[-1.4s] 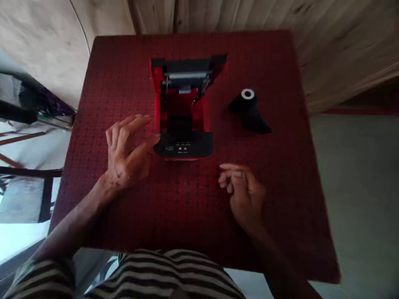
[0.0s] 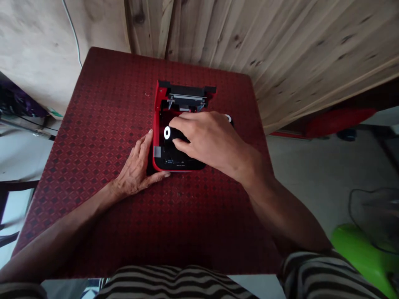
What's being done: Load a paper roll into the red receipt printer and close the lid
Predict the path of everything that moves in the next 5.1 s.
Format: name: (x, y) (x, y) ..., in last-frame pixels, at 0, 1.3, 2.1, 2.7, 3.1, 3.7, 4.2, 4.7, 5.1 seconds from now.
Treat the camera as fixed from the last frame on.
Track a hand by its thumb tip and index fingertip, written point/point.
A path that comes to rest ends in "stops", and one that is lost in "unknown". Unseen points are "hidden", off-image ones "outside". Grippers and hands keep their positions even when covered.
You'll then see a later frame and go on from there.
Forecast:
red receipt printer with hinged lid: (181, 126) (181, 126) (181, 126) (181, 126) (181, 126) (181, 126) (183, 136) stops
black paper roll with white core: (174, 134) (224, 147) stops
black paper roll with white core: (228, 120) (222, 123) (175, 135) (171, 138) (174, 137) (173, 141) stops
left hand: (169, 176)/(153, 131) (167, 175)/(152, 130) (169, 176)/(152, 131) (169, 176)/(153, 131) (169, 176)/(153, 131) (148, 129)/(145, 87) (177, 124)/(184, 108) (170, 151)/(178, 143) (176, 156)/(176, 150)
right hand: (179, 133)/(170, 129) (217, 130)/(221, 119) (181, 139)/(174, 135) (176, 137)/(173, 138) (179, 141)/(178, 140) (180, 156)/(176, 152) (185, 161)/(179, 161) stops

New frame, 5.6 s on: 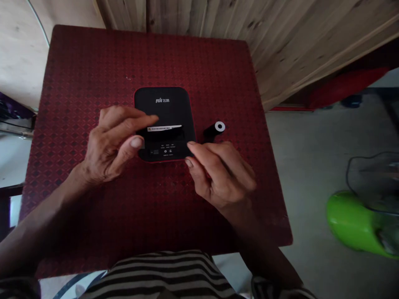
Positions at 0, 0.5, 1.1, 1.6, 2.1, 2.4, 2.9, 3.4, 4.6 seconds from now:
left hand: (139, 139)/(159, 120) (147, 166)/(151, 148) (147, 161)/(144, 146) (149, 161)/(142, 145) (149, 162)/(141, 144) (155, 172)/(131, 127) (162, 190)/(137, 145) (160, 190)/(133, 147) (158, 190)/(136, 149)
right hand: (189, 158)/(182, 146) (197, 164)/(193, 158) (187, 167)/(190, 147) (184, 167)/(183, 150) (181, 166)/(182, 150) (177, 166)/(179, 150) (176, 173)/(177, 158) (167, 138)/(156, 136) (160, 116)/(145, 113)

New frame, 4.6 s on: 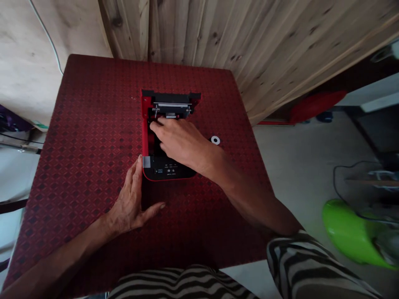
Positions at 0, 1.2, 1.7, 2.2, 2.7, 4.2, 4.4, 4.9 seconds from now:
black paper roll with white core: (214, 142) (214, 142) (214, 142) (214, 142) (215, 141) (161, 142) stops
black paper roll with white core: (159, 141) (161, 138) (253, 98) (210, 120) stops
right hand: (165, 131)/(150, 129) (165, 139)/(153, 131) (241, 105)/(249, 95) (209, 127)/(205, 114) (206, 147)/(208, 136) (165, 141)/(158, 143) (165, 141)/(158, 144) (163, 141)/(156, 139)

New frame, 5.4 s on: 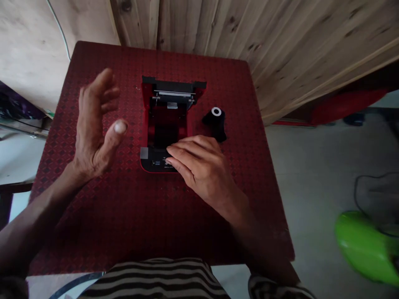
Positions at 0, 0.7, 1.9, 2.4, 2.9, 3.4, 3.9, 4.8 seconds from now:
left hand: (123, 129)/(112, 70) (134, 122)/(138, 92) (172, 170)/(160, 148) (163, 165)/(163, 146) (151, 150)/(163, 141) (152, 135)/(157, 133) (154, 135)/(159, 132) (162, 82)/(166, 48)
right hand: (167, 157)/(164, 154) (162, 150)/(164, 156) (171, 140)/(169, 154) (156, 146)/(172, 155) (159, 139)/(165, 150) (161, 132)/(164, 140) (161, 130)/(165, 141) (178, 152)/(168, 154)

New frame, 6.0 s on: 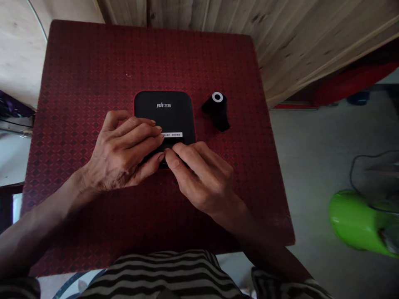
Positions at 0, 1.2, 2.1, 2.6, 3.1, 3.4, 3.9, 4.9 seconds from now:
red receipt printer with hinged lid: (165, 128) (162, 118) stops
black paper roll with white core: hidden hidden (163, 129) (163, 129) (158, 125) (159, 120) (158, 122) (176, 122)
left hand: (160, 155)/(166, 147) (147, 170)/(141, 149) (147, 173)/(139, 146) (122, 160)/(128, 139) (123, 153)/(131, 140) (126, 152)/(134, 140) stops
right hand: (173, 157)/(164, 155) (199, 172)/(200, 187) (203, 167)/(203, 179) (167, 122)/(160, 127) (159, 120)/(154, 120) (161, 122)/(155, 116) (158, 120)/(152, 114) (175, 123)/(166, 113)

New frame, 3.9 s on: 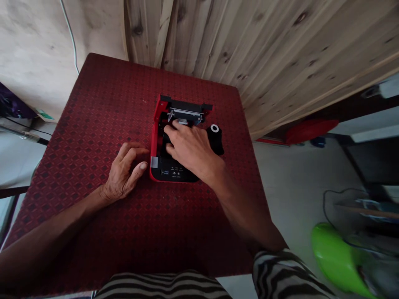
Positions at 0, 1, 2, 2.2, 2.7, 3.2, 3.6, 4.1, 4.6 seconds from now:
black paper roll with white core: (168, 140) (190, 142) (237, 155) stops
black paper roll with white core: (214, 133) (214, 133) (214, 133) (214, 133) (212, 128) (207, 146) (170, 145) (168, 146) (173, 148)
right hand: (171, 138)/(164, 133) (192, 143)/(184, 135) (248, 157)/(254, 135) (227, 139)/(234, 125) (211, 130)/(212, 123) (202, 153)/(197, 141) (175, 144)/(169, 145) (172, 142)/(166, 145) (181, 155)/(173, 151)

